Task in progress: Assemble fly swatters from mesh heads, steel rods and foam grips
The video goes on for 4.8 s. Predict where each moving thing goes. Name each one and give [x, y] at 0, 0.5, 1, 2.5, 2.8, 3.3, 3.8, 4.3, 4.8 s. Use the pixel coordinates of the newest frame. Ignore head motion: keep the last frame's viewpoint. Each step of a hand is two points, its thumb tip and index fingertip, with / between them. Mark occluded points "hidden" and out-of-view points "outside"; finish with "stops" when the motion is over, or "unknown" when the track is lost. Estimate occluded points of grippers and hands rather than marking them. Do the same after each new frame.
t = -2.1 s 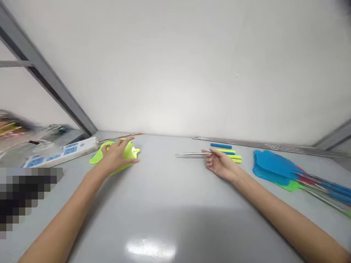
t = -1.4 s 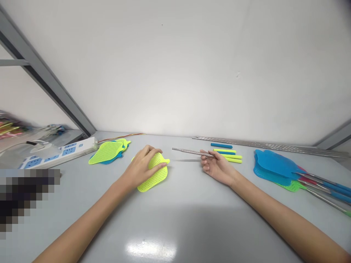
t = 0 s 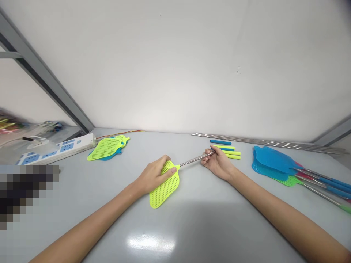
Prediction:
yellow-green mesh swatter head: [164, 185] [161, 188] [155, 189] [154, 164] [153, 160] [152, 166] [156, 169] [150, 164] [150, 164]
short steel rod: [197, 159] [197, 163] [198, 163] [199, 153] [199, 156] [198, 169] [200, 170] [197, 169] [197, 168]
left hand: [175, 169]/[171, 168] [175, 169]/[171, 172] [171, 169]/[166, 173] [152, 150]/[158, 150] [151, 147]/[156, 148] [159, 156]/[161, 158] [162, 160]/[162, 161] [155, 156]/[155, 155] [154, 151]/[156, 154]
right hand: [212, 143]/[211, 153] [211, 144]/[209, 156] [208, 148]/[204, 161] [210, 150]/[205, 150] [212, 156]/[205, 155] [205, 171]/[200, 179] [207, 172]/[201, 179] [203, 171]/[197, 178] [202, 169]/[198, 177]

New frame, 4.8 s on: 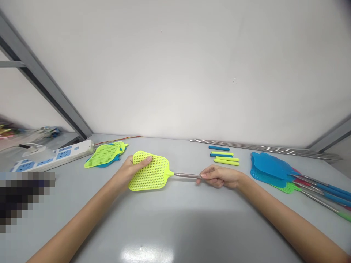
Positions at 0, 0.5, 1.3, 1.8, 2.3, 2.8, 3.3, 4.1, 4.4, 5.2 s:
yellow-green mesh swatter head: [150, 172] [151, 173] [153, 174] [150, 173] [151, 180] [150, 187] [148, 187] [146, 187] stops
short steel rod: [197, 176] [198, 176] [199, 175] [199, 169] [198, 187] [196, 187] [196, 187] [194, 184] stops
yellow-green foam grip: [227, 162] [227, 162] [227, 162] [227, 162] [224, 162] [228, 166] [242, 180] [231, 185] [227, 181] [229, 184]
left hand: [154, 159]/[155, 161] [155, 161]/[157, 163] [155, 161]/[157, 164] [146, 152]/[154, 160] [154, 158]/[157, 169] [154, 164]/[150, 169] [178, 194]/[186, 186] [176, 187]/[183, 185] stops
right hand: [202, 177]/[198, 185] [204, 177]/[200, 184] [204, 176]/[200, 182] [221, 157]/[214, 160] [234, 163]/[231, 161] [232, 166]/[230, 164] [232, 167]/[229, 169] [223, 179]/[222, 178] [224, 181]/[220, 179] [224, 186]/[217, 182]

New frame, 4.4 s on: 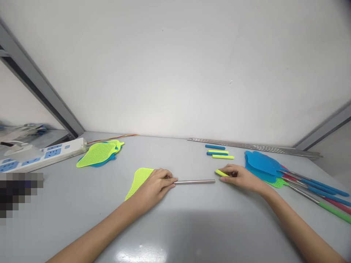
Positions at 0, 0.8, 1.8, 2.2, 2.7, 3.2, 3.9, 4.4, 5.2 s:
yellow-green mesh swatter head: [144, 186] [144, 184] [142, 184] [140, 181] [141, 188] [138, 200] [139, 196] [139, 199] [138, 208]
short steel rod: [192, 182] [193, 180] [191, 181] [190, 180] [192, 183] [190, 185] [185, 191] [187, 199] [186, 209]
yellow-green foam grip: [226, 176] [227, 179] [225, 180] [225, 183] [227, 176] [224, 178] [210, 190] [213, 199] [210, 209]
left hand: [174, 184]/[181, 182] [174, 183]/[180, 182] [172, 183]/[179, 183] [170, 181]/[176, 181] [173, 187]/[177, 187] [176, 193]/[175, 196] [177, 195]/[176, 200] [180, 201]/[175, 207] [182, 211]/[178, 218]
right hand: [221, 178]/[217, 177] [221, 182]/[214, 179] [217, 183]/[213, 178] [219, 177]/[217, 178] [226, 163]/[219, 166] [222, 168]/[214, 170] [210, 184]/[203, 191] [208, 198]/[211, 211] [202, 203]/[203, 217]

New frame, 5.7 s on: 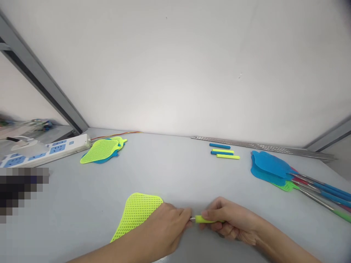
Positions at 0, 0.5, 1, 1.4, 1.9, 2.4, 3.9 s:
yellow-green mesh swatter head: [138, 217] [136, 205] [136, 195] [137, 184] [156, 171] [160, 167] [195, 144]
short steel rod: [190, 218] [187, 211] [182, 205] [178, 194] [185, 181] [190, 176] [228, 153]
yellow-green foam grip: [211, 220] [209, 215] [209, 212] [201, 201] [207, 188] [212, 186] [255, 165]
left hand: [187, 224]/[184, 232] [187, 214]/[182, 221] [186, 209]/[183, 212] [182, 199]/[178, 201] [172, 178]/[175, 166] [158, 158]/[155, 153] [169, 172]/[171, 174]
right hand: [203, 214]/[205, 230] [203, 208]/[200, 223] [205, 205]/[197, 218] [207, 203]/[198, 209] [214, 186]/[208, 194] [218, 183]/[214, 190] [254, 155]/[251, 156]

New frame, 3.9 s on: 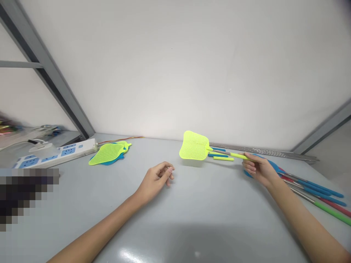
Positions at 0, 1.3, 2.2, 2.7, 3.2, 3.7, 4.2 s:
yellow-green mesh swatter head: [194, 146] [270, 160] [267, 168] stops
short steel rod: [222, 152] [305, 169] [296, 179] stops
yellow-green foam grip: [241, 156] [338, 177] [321, 190] stops
left hand: [173, 169]/[174, 171] [180, 180]/[178, 190] [180, 179]/[179, 189] [180, 180]/[178, 190] [179, 180]/[179, 190] [180, 179]/[179, 190] [179, 179]/[181, 183]
right hand: [245, 154]/[243, 156] [343, 174]/[349, 179] unknown

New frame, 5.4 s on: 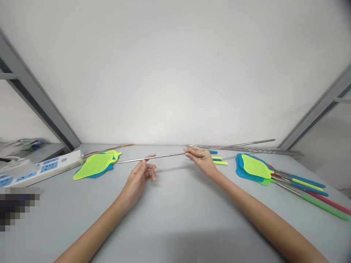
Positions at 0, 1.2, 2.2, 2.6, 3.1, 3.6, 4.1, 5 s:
long telescopic steel rod: [200, 151] [215, 157] [214, 185] [213, 187] [211, 189] [207, 188] stops
left hand: [146, 161]/[156, 158] [128, 156]/[133, 156] [141, 163]/[146, 164] [140, 164]/[145, 165] [134, 166]/[138, 161] [128, 168]/[132, 162] [122, 167]/[121, 170] [122, 163]/[118, 179]
right hand: [188, 154]/[184, 151] [190, 161]/[180, 158] [180, 173]/[169, 175] [178, 177]/[167, 181] [178, 181]/[167, 184] [178, 181]/[167, 185] [177, 182]/[167, 187] [177, 184]/[167, 190]

